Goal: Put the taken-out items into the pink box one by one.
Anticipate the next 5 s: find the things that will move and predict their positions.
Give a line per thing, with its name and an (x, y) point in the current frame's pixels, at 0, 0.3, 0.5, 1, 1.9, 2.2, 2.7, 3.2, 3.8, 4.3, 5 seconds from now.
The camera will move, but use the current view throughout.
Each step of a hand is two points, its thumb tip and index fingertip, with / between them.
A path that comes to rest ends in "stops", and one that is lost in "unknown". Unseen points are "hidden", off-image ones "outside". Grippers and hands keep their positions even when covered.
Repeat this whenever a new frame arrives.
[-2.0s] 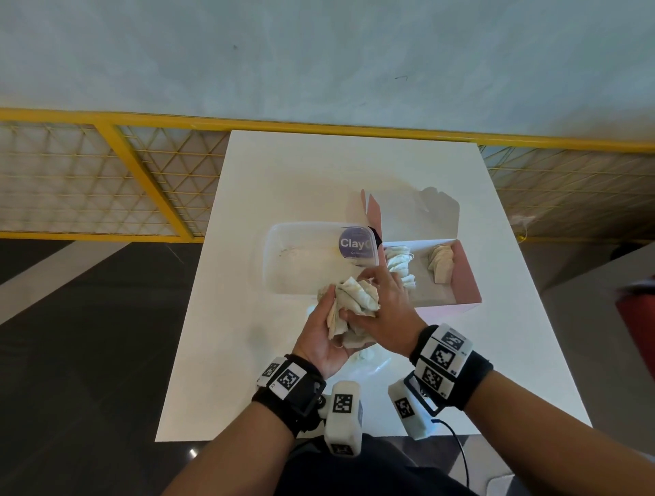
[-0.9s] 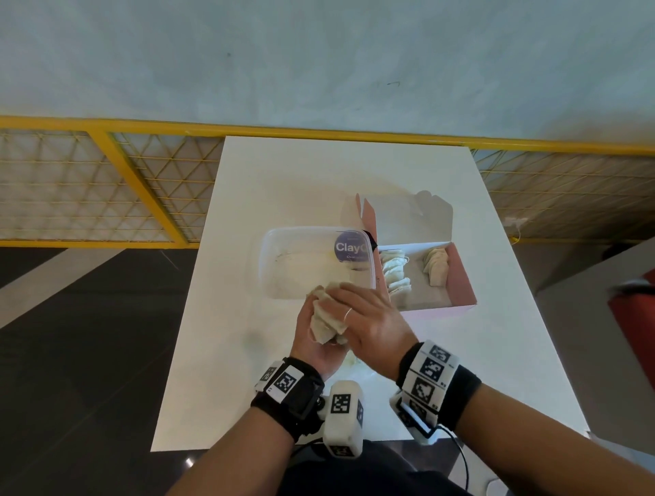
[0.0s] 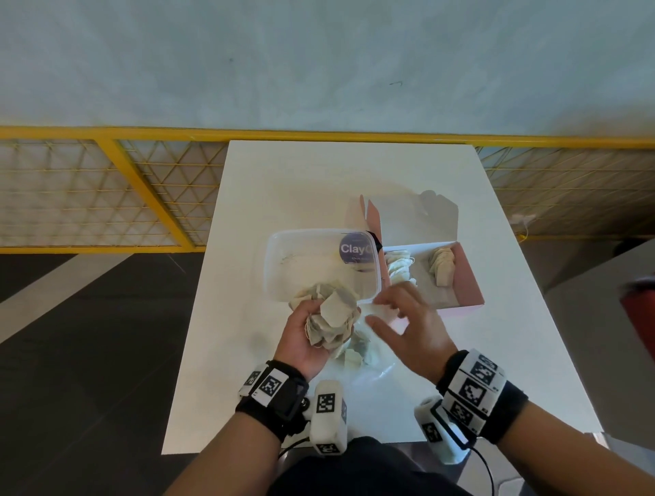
bunch of white tea bags: (330, 315) (335, 318) (336, 320) (316, 316) (325, 316) (337, 315) (346, 333) (334, 333) (335, 333) (326, 309) (337, 306)
left hand: (322, 299)/(338, 294) (334, 306)/(349, 300) (334, 309)/(351, 302) (322, 314)/(332, 298) (327, 313)/(335, 301) (343, 312)/(352, 300) (356, 324)/(361, 307) (329, 309)/(347, 307) (332, 319)/(342, 309) (324, 297)/(331, 293) (340, 306)/(346, 289)
right hand: (368, 316)/(375, 307) (344, 326)/(346, 315) (353, 325)/(353, 323) (453, 266)/(447, 262) (459, 252)/(455, 250) (400, 278)/(401, 269) (364, 306)/(368, 299) (360, 327)/(378, 324) (354, 317)/(366, 309) (343, 328)/(337, 314) (354, 305)/(353, 291)

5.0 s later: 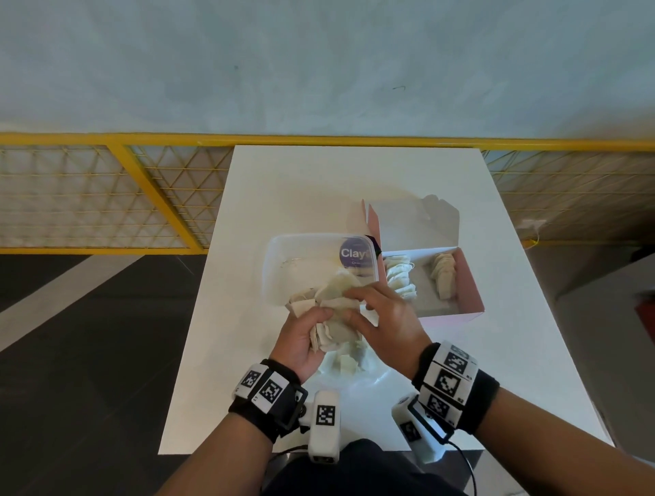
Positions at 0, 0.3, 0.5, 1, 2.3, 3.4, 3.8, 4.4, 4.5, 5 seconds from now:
bunch of white tea bags: (330, 311) (330, 314) (332, 317) (331, 311) (328, 328) (301, 321) (301, 319) (296, 325) (298, 325) (279, 319)
white tea bag: hidden (345, 319) (350, 328) (348, 339) (352, 307) (385, 293) (370, 313) (330, 373) (325, 370) (340, 347)
left hand: (332, 311)/(339, 294) (330, 303)/(344, 295) (336, 305)/(346, 299) (330, 302)/(335, 295) (342, 310)/(350, 302) (306, 303)/(302, 301) (313, 301)/(307, 299) (319, 309)/(316, 305) (323, 309)/(319, 304) (295, 301)/(299, 299)
right hand: (346, 310)/(346, 296) (351, 311)/(354, 311) (355, 321)/(357, 321) (355, 339)/(351, 330) (361, 298)/(359, 299) (393, 291)/(393, 293) (367, 305)/(371, 304) (336, 364)/(334, 359) (329, 358)/(327, 354) (348, 356)/(347, 353)

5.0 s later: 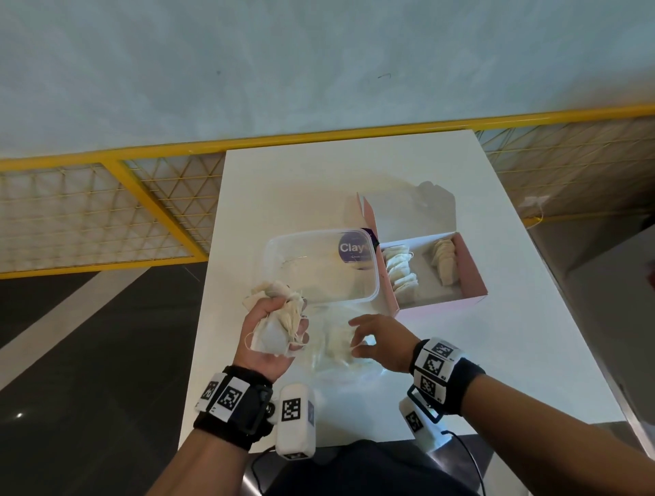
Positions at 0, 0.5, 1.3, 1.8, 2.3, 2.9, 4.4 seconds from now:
bunch of white tea bags: (276, 321) (301, 314) (329, 323) (334, 332) (336, 325) (338, 324) (330, 317)
white tea bag: (344, 343) (354, 346) (358, 326) (373, 360) (363, 339) (362, 339) (350, 333)
left hand: (290, 301)/(295, 299) (305, 292)/(303, 292) (338, 331)/(345, 305) (342, 331)/(341, 313) (352, 335)/(352, 311) (359, 337)/(355, 316) (341, 307)/(342, 294)
right hand: (352, 350)/(352, 348) (362, 344)/(364, 343) (365, 311)/(366, 314) (378, 352)/(378, 351) (367, 327)/(364, 314) (366, 324)/(366, 316) (358, 320)/(364, 319)

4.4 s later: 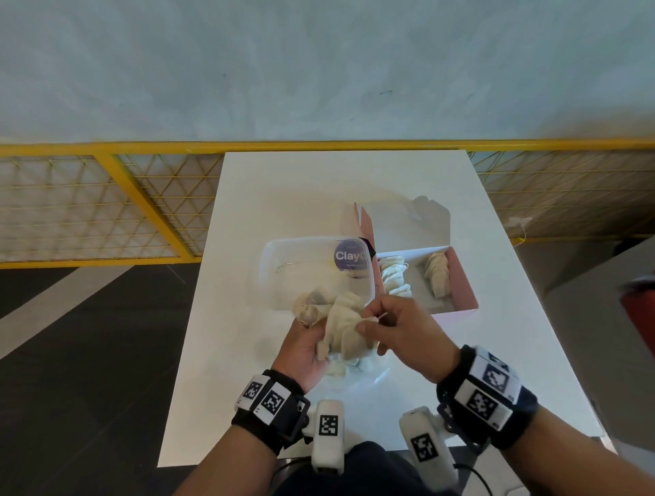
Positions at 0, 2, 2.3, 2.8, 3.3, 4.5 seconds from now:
bunch of white tea bags: (330, 322) (364, 324) (385, 316) (382, 316) (382, 315) (312, 313)
white tea bag: (355, 337) (424, 302) (411, 303) stops
left hand: (342, 312)/(342, 300) (377, 323)/(375, 311) (398, 319)/(397, 311) (392, 321)/(393, 311) (395, 318)/(393, 311) (323, 316)/(324, 306)
right hand: (358, 326)/(365, 326) (428, 296)/(425, 290) (415, 301)/(410, 298) (415, 293)/(421, 284) (411, 289)/(418, 287) (353, 314)/(348, 314)

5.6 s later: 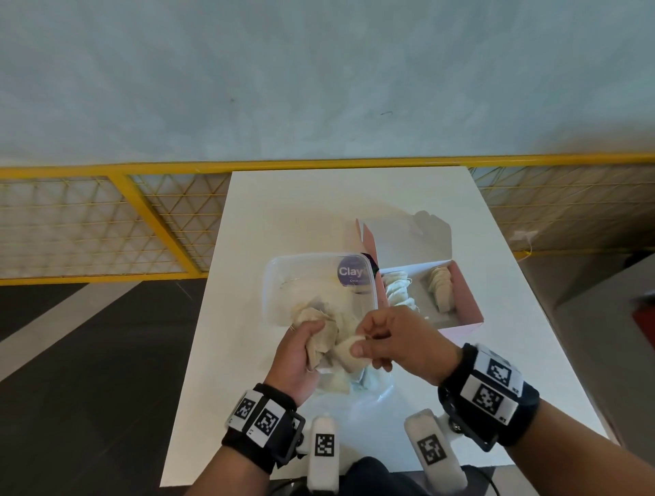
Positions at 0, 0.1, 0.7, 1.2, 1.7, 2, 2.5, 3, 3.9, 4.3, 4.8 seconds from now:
bunch of white tea bags: (321, 333) (328, 332) (330, 341) (332, 339) (332, 341) (331, 340) (324, 339) (322, 338) (323, 340) (329, 342) (319, 325)
white tea bag: (351, 353) (359, 384) (356, 341) (353, 345) (351, 344) (350, 348) (379, 321) (346, 351) (389, 310) (368, 366) (347, 370)
left hand: (325, 322)/(333, 319) (325, 328)/(333, 322) (336, 338)/(340, 318) (337, 336)/(340, 316) (344, 337)/(345, 314) (341, 337)/(343, 321) (329, 336)/(329, 317) (336, 343)/(335, 330) (328, 324)/(333, 319) (330, 320)/(336, 319) (325, 310)/(337, 307)
right hand: (350, 352)/(359, 344) (350, 380)/(353, 371) (359, 330)/(360, 321) (360, 337)/(366, 336) (357, 334)/(361, 323) (355, 336)/(362, 333) (389, 309)/(398, 309) (357, 340)/(365, 335) (403, 302)/(410, 305) (373, 352)/(374, 349) (343, 352)/(346, 352)

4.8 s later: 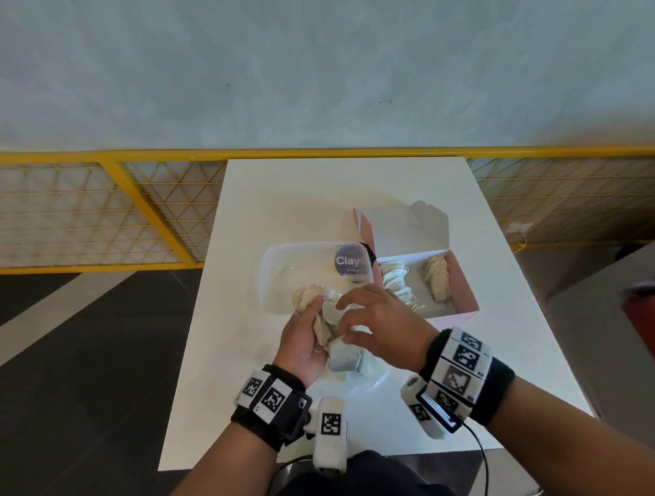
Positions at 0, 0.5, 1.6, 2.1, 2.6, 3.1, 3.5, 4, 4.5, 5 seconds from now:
bunch of white tea bags: (317, 312) (317, 321) (337, 329) (330, 336) (303, 340) (306, 333) (305, 335) (305, 338) (310, 326) (344, 321)
white tea bag: (345, 356) (346, 349) (369, 336) (388, 335) (455, 302) (447, 290) (450, 300) stops
left hand: (323, 297)/(335, 295) (327, 302)/(338, 303) (354, 329)/(356, 315) (344, 328)/(342, 315) (313, 332)/(315, 322) (318, 325)/(317, 320) (318, 328)/(316, 321) (319, 332)/(316, 322) (321, 317)/(321, 311) (360, 309)/(361, 306)
right hand: (342, 339)/(344, 339) (344, 326)/(346, 326) (377, 323)/(379, 317) (396, 328)/(393, 322) (456, 297)/(451, 279) (447, 283)/(446, 262) (454, 289)/(449, 262) (448, 284)/(444, 258) (444, 281)/(446, 244) (344, 302)/(344, 293)

